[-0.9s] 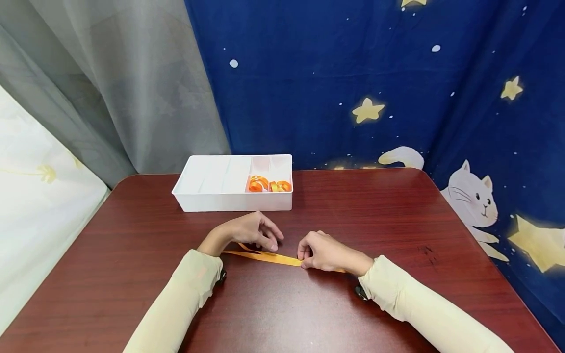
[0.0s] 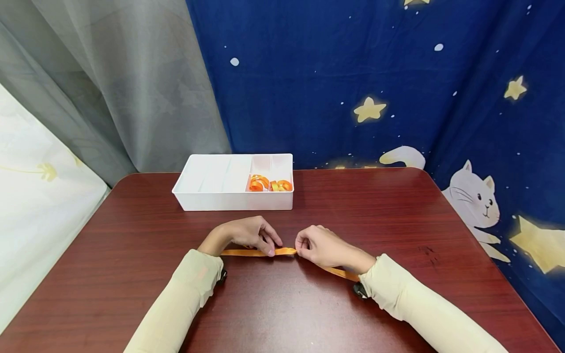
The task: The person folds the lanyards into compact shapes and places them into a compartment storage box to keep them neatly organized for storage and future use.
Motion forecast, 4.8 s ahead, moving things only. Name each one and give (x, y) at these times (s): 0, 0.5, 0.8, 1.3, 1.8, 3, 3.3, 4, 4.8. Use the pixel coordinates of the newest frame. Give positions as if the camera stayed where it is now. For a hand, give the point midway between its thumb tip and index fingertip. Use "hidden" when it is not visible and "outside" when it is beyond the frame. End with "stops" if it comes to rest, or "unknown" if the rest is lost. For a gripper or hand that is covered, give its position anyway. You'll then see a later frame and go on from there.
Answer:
orange lanyard with white clip: (287, 252) (290, 239) (292, 233) (295, 218) (299, 203) (298, 192) (299, 191) (305, 189) (313, 180)
left hand: (272, 252) (275, 249) (278, 243) (284, 229) (289, 217) (293, 205) (294, 208) (299, 213) (302, 217)
right hand: (295, 254) (296, 242) (296, 232) (294, 222) (294, 204) (292, 181) (291, 176) (300, 164) (310, 143)

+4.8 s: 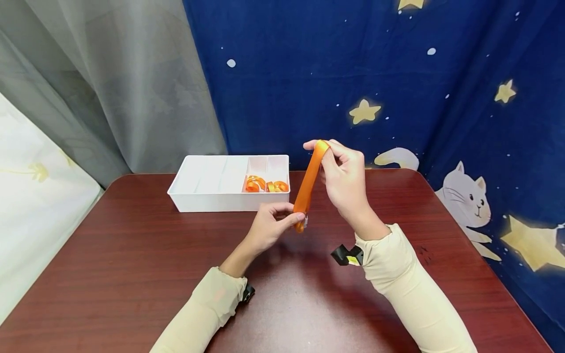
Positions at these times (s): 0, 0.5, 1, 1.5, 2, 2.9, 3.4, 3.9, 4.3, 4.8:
orange lanyard with white clip: (310, 180) (313, 180) (317, 176) (315, 178) (306, 183) (303, 186) (298, 187) (294, 187) (288, 192) (287, 197)
left hand: (299, 218) (303, 221) (303, 221) (301, 212) (303, 205) (303, 210) (298, 202) (286, 188) (278, 181) (277, 175)
right hand: (307, 144) (308, 139) (314, 136) (312, 141) (300, 152) (295, 157) (291, 164) (289, 179) (292, 203) (292, 221)

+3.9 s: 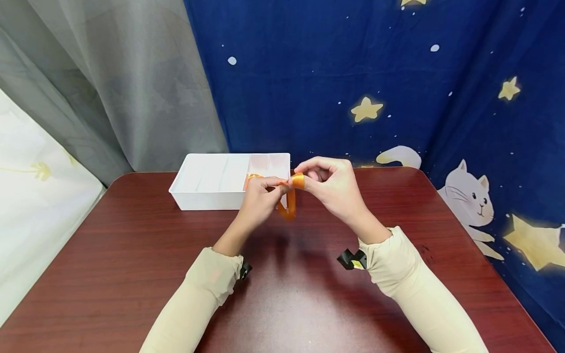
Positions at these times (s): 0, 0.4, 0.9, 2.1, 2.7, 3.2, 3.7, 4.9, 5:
orange lanyard with white clip: (295, 185) (289, 191) (289, 195) (288, 200) (287, 200) (285, 199) (284, 197) stops
left hand: (287, 186) (279, 180) (278, 174) (287, 178) (289, 182) (288, 181) (284, 178) (273, 176) (274, 177)
right hand: (290, 177) (293, 202) (293, 220) (280, 213) (275, 214) (272, 212) (269, 211) (273, 216) (273, 217)

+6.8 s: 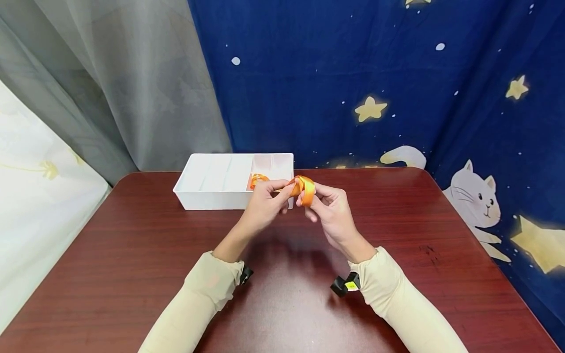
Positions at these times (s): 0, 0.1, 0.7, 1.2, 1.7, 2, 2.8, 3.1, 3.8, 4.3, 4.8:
orange lanyard with white clip: (305, 189) (305, 189) (304, 189) (304, 186) (298, 186) (295, 185) (284, 181) (281, 179) (252, 169) (239, 168) (235, 169)
left hand: (293, 189) (293, 188) (289, 193) (292, 194) (296, 194) (290, 193) (286, 184) (282, 187) (252, 174) (237, 172) (231, 174)
right hand: (296, 192) (296, 191) (296, 190) (294, 186) (290, 186) (290, 186) (288, 180) (285, 181) (286, 171) (284, 175) (282, 175)

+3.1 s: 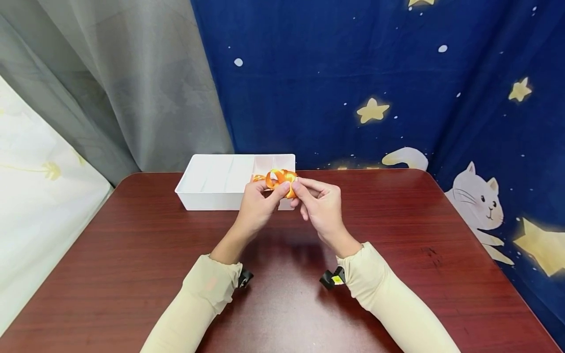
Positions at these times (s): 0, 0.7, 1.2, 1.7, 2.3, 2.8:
orange lanyard with white clip: (283, 180) (255, 170) (241, 169) (237, 170) (240, 176) (242, 180)
left hand: (284, 188) (254, 175) (239, 173) (233, 175) (233, 182) (233, 187)

